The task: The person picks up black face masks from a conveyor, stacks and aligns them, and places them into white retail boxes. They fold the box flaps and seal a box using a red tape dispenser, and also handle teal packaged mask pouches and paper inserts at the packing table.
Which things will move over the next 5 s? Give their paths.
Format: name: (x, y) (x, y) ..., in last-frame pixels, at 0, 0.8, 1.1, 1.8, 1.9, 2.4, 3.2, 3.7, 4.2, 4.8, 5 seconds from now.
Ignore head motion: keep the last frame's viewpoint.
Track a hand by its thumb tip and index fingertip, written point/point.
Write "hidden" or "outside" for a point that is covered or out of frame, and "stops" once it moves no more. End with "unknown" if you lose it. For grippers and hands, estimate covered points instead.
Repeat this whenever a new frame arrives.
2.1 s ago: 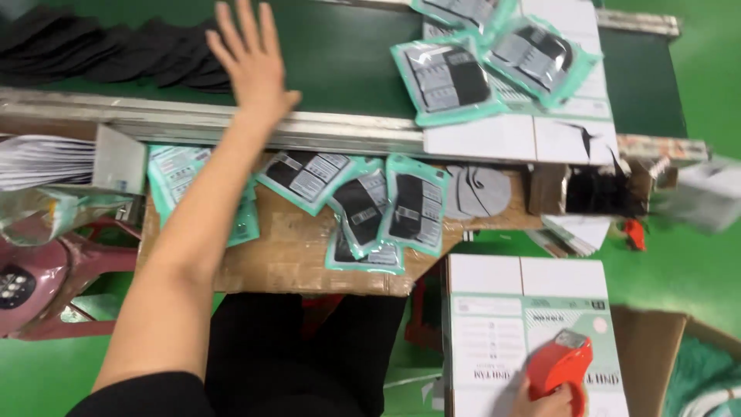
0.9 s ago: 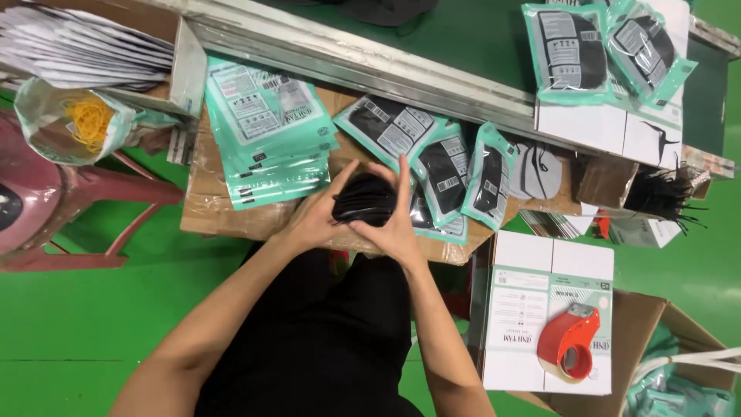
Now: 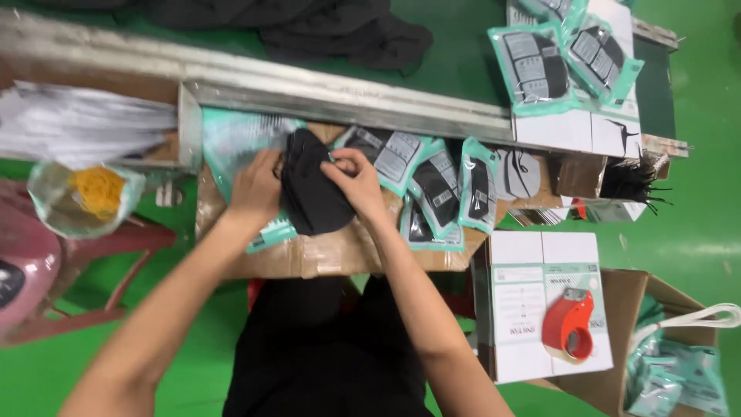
red tape dispenser: (568, 327) (568, 327) (568, 327) (568, 327) (568, 327) (568, 327) (606, 304) (633, 307) (686, 318) stops
white printed cardboard carton: (548, 306) (548, 306) (548, 306) (548, 306) (548, 306) (548, 306) (588, 280) (642, 257) (631, 263) (594, 243) (629, 230)
stack of black face masks: (314, 183) (404, 190) (432, 170) (566, 238) (539, 245) (500, 229) hidden hidden hidden hidden hidden
teal mask pouch: (245, 151) (311, 140) (367, 121) (520, 224) (501, 234) (482, 220) (551, 242) stops
left hand: (286, 177)/(286, 166) (333, 191)/(311, 177) (367, 191)/(357, 177) (461, 212)/(468, 205) (436, 204)/(437, 197) (426, 182)/(418, 176) (545, 241)/(543, 224) (661, 298)/(658, 273) (686, 202)/(670, 184) (599, 170)/(614, 158) (646, 179)/(667, 169)
right hand: (329, 167)/(331, 157) (372, 172)/(405, 144) (396, 202)/(397, 208) (505, 222)/(530, 209) (505, 216)/(515, 205) (467, 191)/(469, 181) (579, 305)/(622, 306) (631, 319)/(658, 308) (683, 324)/(655, 289) (632, 320)/(619, 296) (693, 342)/(702, 320)

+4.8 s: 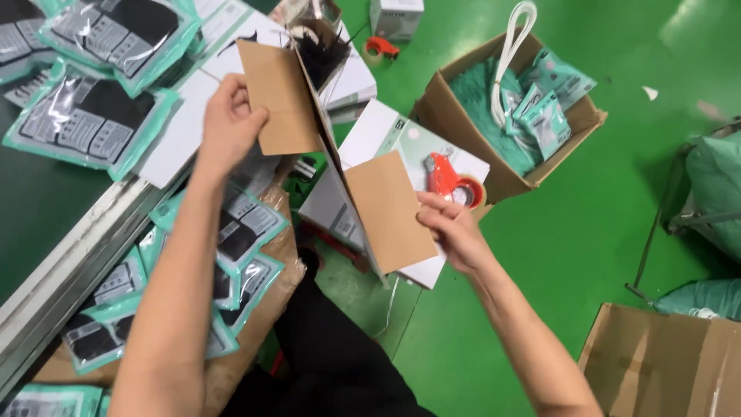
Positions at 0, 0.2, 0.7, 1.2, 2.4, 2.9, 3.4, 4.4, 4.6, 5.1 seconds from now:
red tape dispenser: (454, 183) (454, 183) (454, 183) hidden (479, 108) (461, 133) (433, 135) (456, 146) (467, 138) (484, 161)
white printed cardboard carton: (342, 174) (296, 176) (350, 177) (422, 149) (393, 136) (359, 149) (397, 162) (338, 135) (343, 125) (374, 122)
left hand: (267, 110)/(263, 86) (267, 104)/(264, 80) (312, 91)/(310, 64) (349, 169)/(385, 167) (343, 149)/(353, 117) (368, 103)/(365, 118) (348, 157)/(318, 125) (370, 146)/(394, 126) (369, 142)/(394, 121) (289, 96)/(301, 94)
right hand: (431, 214)/(413, 195) (467, 208)/(459, 177) (404, 213)/(397, 194) (450, 130)/(466, 96) (531, 81)/(500, 94) (488, 120)/(474, 120) (438, 113)/(438, 112) (445, 138)/(461, 134) (427, 160)/(453, 147) (441, 124)/(439, 117)

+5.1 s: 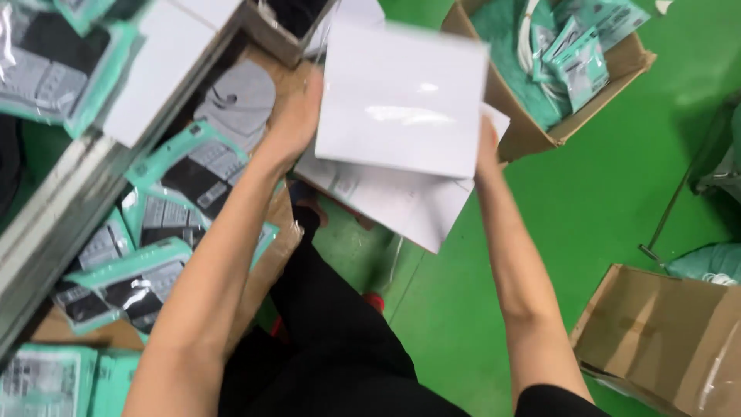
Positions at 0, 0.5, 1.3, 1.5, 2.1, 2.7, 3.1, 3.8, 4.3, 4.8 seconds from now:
red tape dispenser: (508, 164) (517, 191) stops
white printed cardboard carton: (399, 107) (420, 131) (364, 217) stops
stack of black face masks: hidden hidden outside (2, 297) (129, 316) (142, 336) (173, 299) (146, 315) (134, 320) (130, 320)
left hand: (310, 73)/(323, 70) (334, 149)/(341, 114) outside outside (157, 347)/(70, 324) (129, 370)/(76, 351) (99, 338)/(93, 334) (174, 334)/(86, 319) (170, 346)/(72, 324) (161, 323)/(121, 310)
right hand: (471, 115)/(470, 106) (477, 206)/(493, 172) (169, 235)/(138, 217) (119, 267)/(64, 215) (160, 331)/(116, 264) (165, 326)/(159, 309) (180, 294)/(177, 272) (175, 326)/(129, 257) (169, 326)/(109, 260) (137, 299)/(105, 288)

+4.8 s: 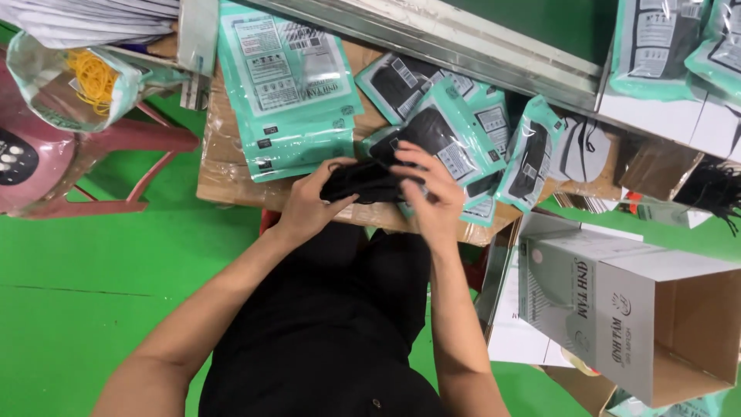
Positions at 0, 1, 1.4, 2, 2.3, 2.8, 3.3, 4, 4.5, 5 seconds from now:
white printed cardboard carton: (628, 319) (628, 319) (628, 319) (628, 319) (628, 319) (628, 319) (628, 319) (628, 319) (628, 319) (593, 268)
teal mask pouch: (446, 139) (446, 139) (446, 139) (446, 139) (446, 139) (446, 139) (446, 139) (406, 146) (476, 184) outside
stack of black face masks: (365, 182) (402, 139) (342, 140) (364, 153) (368, 119) (381, 162) (376, 194) (343, 193) hidden hidden
teal mask pouch: (286, 67) (256, 71) (247, 81) (329, 77) (332, 70) (422, 165) (457, 184) (406, 190) (448, 199) outside
teal mask pouch: (530, 154) (530, 154) (530, 154) (530, 154) (530, 154) (530, 154) (530, 154) (530, 154) (533, 145) outside
left hand: (355, 199)/(348, 162) (312, 128)/(307, 116) (304, 128)/(311, 111) (337, 146)/(331, 126) (349, 150)/(340, 137) (382, 177)/(381, 141) (353, 151)/(355, 154) (350, 160)/(348, 129) (396, 134)/(410, 142) (584, 319)/(614, 311)
right hand: (409, 185)/(415, 159) (421, 149)/(424, 129) (360, 126)/(356, 117) (385, 144)/(405, 118) (383, 164)/(380, 165) (407, 185)/(420, 174) (461, 177)/(463, 169) (416, 170)/(423, 145) (516, 191)/(525, 164) outside

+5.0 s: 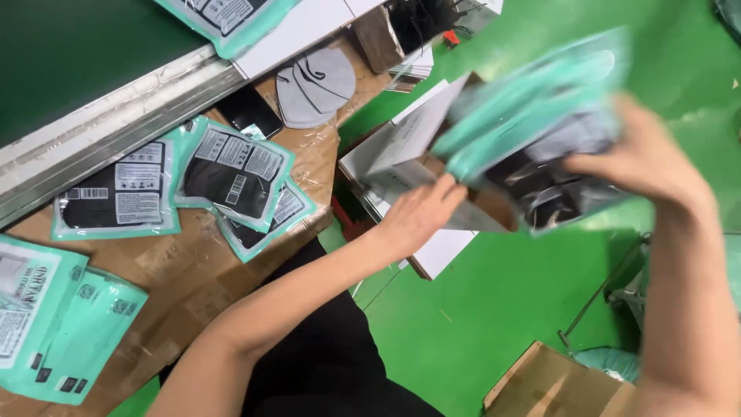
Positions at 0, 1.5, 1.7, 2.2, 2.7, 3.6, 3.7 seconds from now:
white printed cardboard carton: (434, 156) (466, 176) stops
stack of black face masks: hidden (160, 260) (148, 248) (230, 177) (242, 168) (301, 105) (314, 85)
bunch of light grey masks: (315, 87) (315, 87) (315, 87) (315, 87) (280, 59) (297, 42) (307, 54)
left hand: (443, 215)/(456, 190) (105, 313)/(40, 280) (86, 301)/(57, 275) (178, 206)/(162, 183) (216, 174)/(211, 158) (281, 100)/(261, 79) (300, 80)/(270, 64)
right hand: (562, 160)/(566, 111) (117, 304)/(65, 233) (176, 179)/(169, 141) (251, 156)/(247, 136) (254, 93)/(283, 48) (325, 93)/(327, 47) (325, 108)/(333, 65)

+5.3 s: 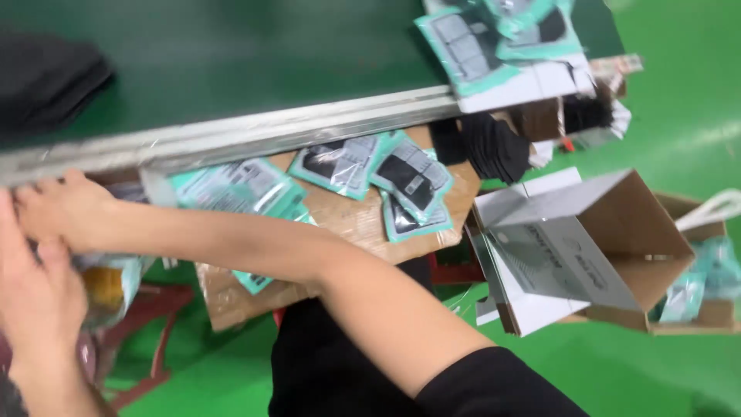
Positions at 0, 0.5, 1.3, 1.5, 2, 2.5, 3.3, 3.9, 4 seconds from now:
white printed cardboard carton: (585, 249) (585, 249) (585, 249) (585, 249) (585, 249) (520, 245) (630, 238) stops
teal mask pouch: (336, 162) (336, 162) (336, 162) (336, 162) (336, 162) (336, 162) (319, 195) (330, 203) (328, 205)
bunch of filled teal mask pouches: (500, 41) (501, 112) (549, 72) (568, 83) (587, 103) (625, 268) (652, 274) (631, 251) (631, 251)
right hand: (49, 228)/(24, 196) (520, 98)/(549, 67) (584, 108)/(592, 106) (609, 122)/(615, 117) (613, 118)/(596, 112) (636, 257)/(633, 238) (656, 275)/(647, 261) (596, 252)/(599, 236) (522, 212)/(522, 189)

